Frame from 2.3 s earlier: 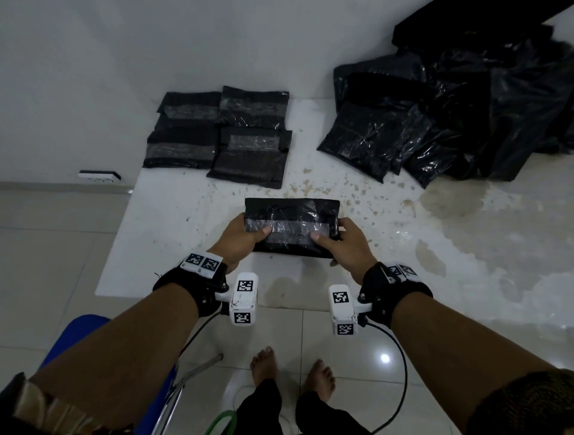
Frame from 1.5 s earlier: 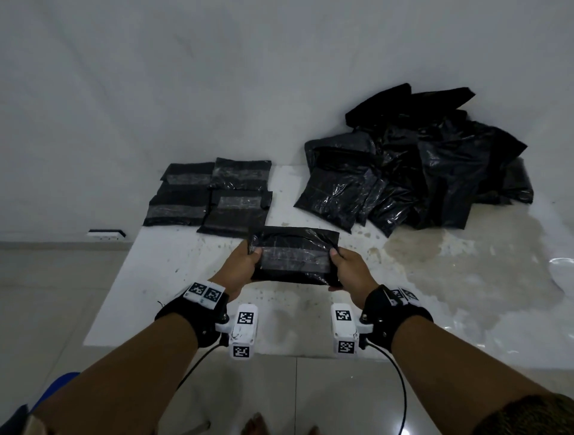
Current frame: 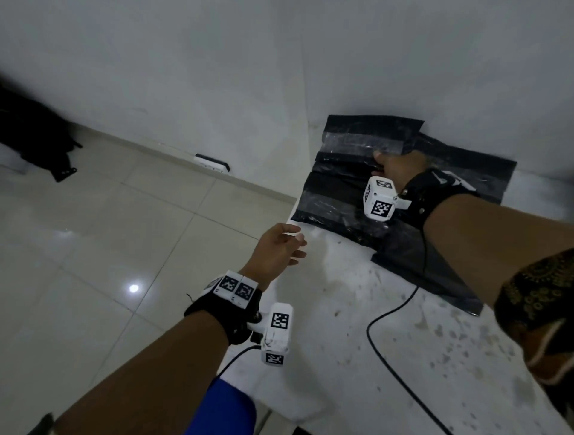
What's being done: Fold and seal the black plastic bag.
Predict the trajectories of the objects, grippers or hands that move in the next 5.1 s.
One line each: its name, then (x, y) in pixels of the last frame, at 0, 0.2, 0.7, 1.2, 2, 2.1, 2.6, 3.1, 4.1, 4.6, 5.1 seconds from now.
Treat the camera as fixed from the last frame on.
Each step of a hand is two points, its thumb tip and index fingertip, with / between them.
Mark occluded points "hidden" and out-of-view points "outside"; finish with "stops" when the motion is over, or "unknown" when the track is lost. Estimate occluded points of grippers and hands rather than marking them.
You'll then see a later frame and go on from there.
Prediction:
black plastic bag: outside outside outside outside outside outside outside (493, 331) (471, 357) (507, 364) (520, 381)
left hand: (299, 234)/(300, 232) (296, 234)/(297, 232) (320, 228)/(320, 226) (498, 284)/(495, 278) (544, 361)/(532, 349) (541, 359)/(529, 348) outside/(563, 327) (520, 319)/(513, 320) (512, 380)/(501, 358) (567, 367)/(560, 374) (535, 365)/(538, 384)
right hand: (375, 152)/(378, 160) (374, 151)/(383, 156) (416, 156)/(441, 167) outside outside outside outside outside/(552, 380) outside/(547, 382) outside outside

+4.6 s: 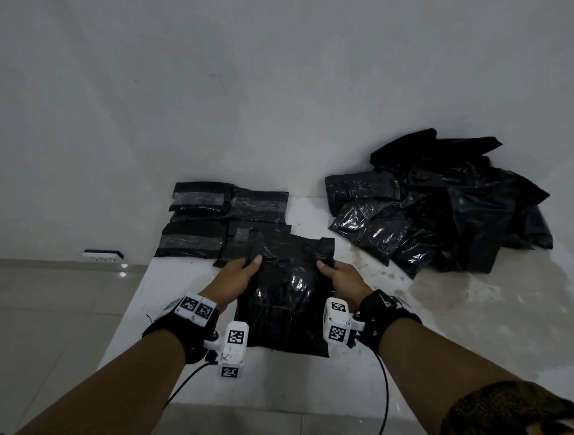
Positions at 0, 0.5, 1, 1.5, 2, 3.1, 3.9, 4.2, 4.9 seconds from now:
black plastic bag: (287, 292) (305, 302) (272, 328) (257, 335) (253, 328) (252, 326) (250, 321) (250, 322) (247, 328)
left hand: (263, 257)/(270, 266) (267, 269)/(268, 278) (227, 287)/(231, 296) (220, 292)/(218, 307) (220, 278)/(218, 290) (233, 301)/(226, 303) (227, 306)/(230, 297) (220, 302)/(228, 293) (207, 308)/(214, 306)
right hand: (318, 265)/(313, 266) (336, 267)/(330, 269) (307, 286)/(296, 289) (296, 300)/(284, 304) (288, 284)/(284, 291) (282, 303)/(282, 305) (278, 298)/(279, 298) (287, 298)/(284, 294) (291, 294)/(285, 296)

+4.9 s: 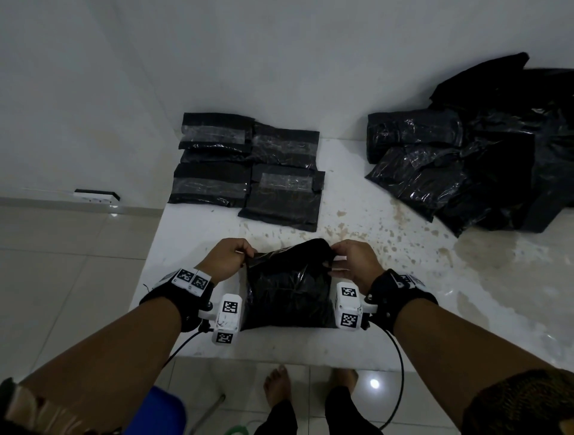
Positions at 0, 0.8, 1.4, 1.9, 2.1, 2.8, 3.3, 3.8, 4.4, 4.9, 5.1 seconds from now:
black plastic bag: (289, 287) (288, 285) (289, 286) (290, 290) (292, 294) (294, 296) (295, 297) (294, 297) (294, 289) stops
left hand: (239, 263)/(250, 262) (255, 235)/(249, 252) (253, 248)/(254, 252) (245, 257)/(247, 260) (246, 264)/(249, 266) (262, 248)/(258, 263) (259, 258)/(255, 260) (261, 260)/(257, 261) (272, 258)/(262, 261) (264, 265)/(257, 242) (261, 252)/(264, 249)
right hand: (335, 251)/(329, 254) (321, 254)/(321, 257) (326, 265)/(316, 257) (327, 271)/(331, 262) (332, 273)/(336, 270) (331, 275)/(336, 274) (340, 269)/(346, 277) (338, 265)/(341, 275) (323, 270)/(334, 277) (320, 277)/(341, 278) (323, 278)/(330, 259)

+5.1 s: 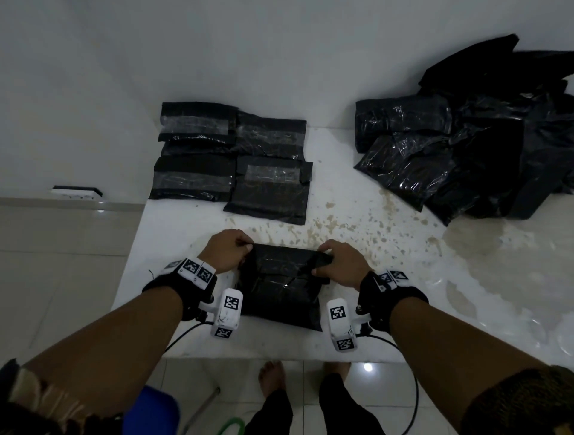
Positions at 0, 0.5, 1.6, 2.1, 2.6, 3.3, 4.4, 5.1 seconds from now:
black plastic bag: (283, 286) (282, 286) (285, 289) (283, 289) (286, 277) (304, 284) (312, 289) (313, 287)
left hand: (248, 248)/(251, 244) (271, 246)/(254, 245) (274, 265)/(256, 248) (268, 262)/(248, 259) (275, 250)/(268, 244) (281, 265)/(267, 266) (306, 289)/(300, 271) (305, 290)/(298, 273)
right hand: (312, 272)/(320, 252) (313, 276)/(322, 262) (318, 275)/(332, 282) (313, 286)/(327, 295) (323, 266)/(323, 264) (342, 277)/(343, 274) (425, 291)/(433, 297) (431, 288)/(430, 258)

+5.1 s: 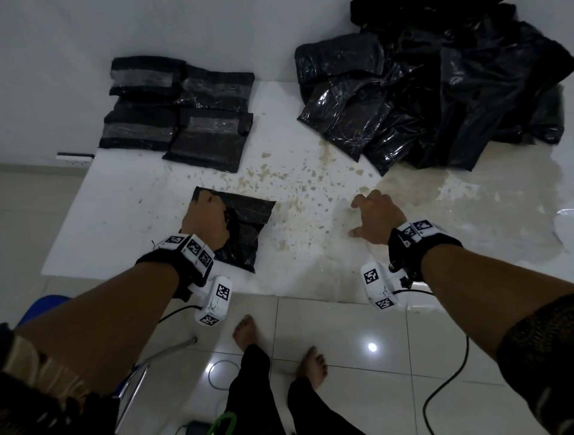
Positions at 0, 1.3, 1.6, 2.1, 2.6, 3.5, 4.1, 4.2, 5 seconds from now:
black plastic bag: (232, 227) (230, 226) (230, 227) (230, 227) (226, 229) (204, 223) (206, 224) (210, 225) (203, 224)
clear tape strip: hidden hidden hidden (365, 192) (353, 171) (198, 168) (222, 184) (229, 190) (218, 203)
left hand: (222, 229)/(218, 213) (221, 230)/(219, 214) (221, 230)/(219, 213) (221, 229)/(220, 212) (220, 217)/(221, 210) (194, 169)/(218, 191) (205, 200)/(211, 202) (205, 197)/(213, 201) (192, 199)/(191, 211)
right hand: (350, 233)/(356, 205) (364, 189)/(364, 190) (358, 186)/(359, 186) (359, 185)/(360, 187) (349, 156)/(351, 159) (208, 142)/(205, 140) (240, 158)/(239, 157) (252, 174)/(253, 173) (251, 203)/(252, 210)

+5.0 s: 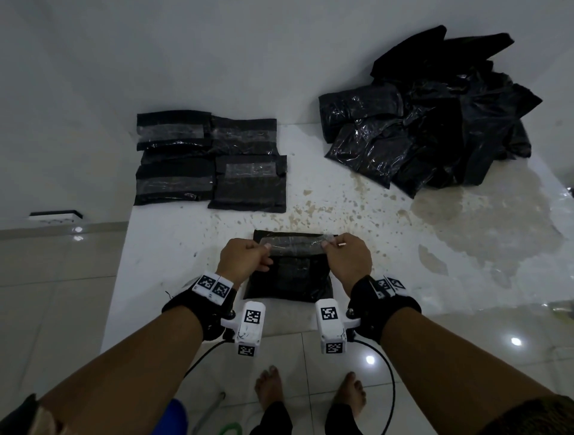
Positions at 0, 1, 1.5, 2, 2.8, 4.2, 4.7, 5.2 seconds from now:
clear tape strip: (295, 245) (300, 227) (306, 217) (299, 222) (297, 243) (293, 255) stops
left hand: (268, 245)/(268, 257) (267, 217)/(270, 230) (270, 212)/(273, 222) (264, 215)/(267, 227) (269, 234)/(267, 245) (267, 247)/(260, 258) (265, 252)/(249, 256) (259, 250)/(254, 262)
right hand: (326, 241)/(330, 247) (338, 224)/(336, 231) (344, 211)/(342, 215) (338, 224)/(335, 228) (327, 238)/(329, 249) (322, 254)/(329, 260) (322, 252)/(337, 264) (330, 255)/(338, 274)

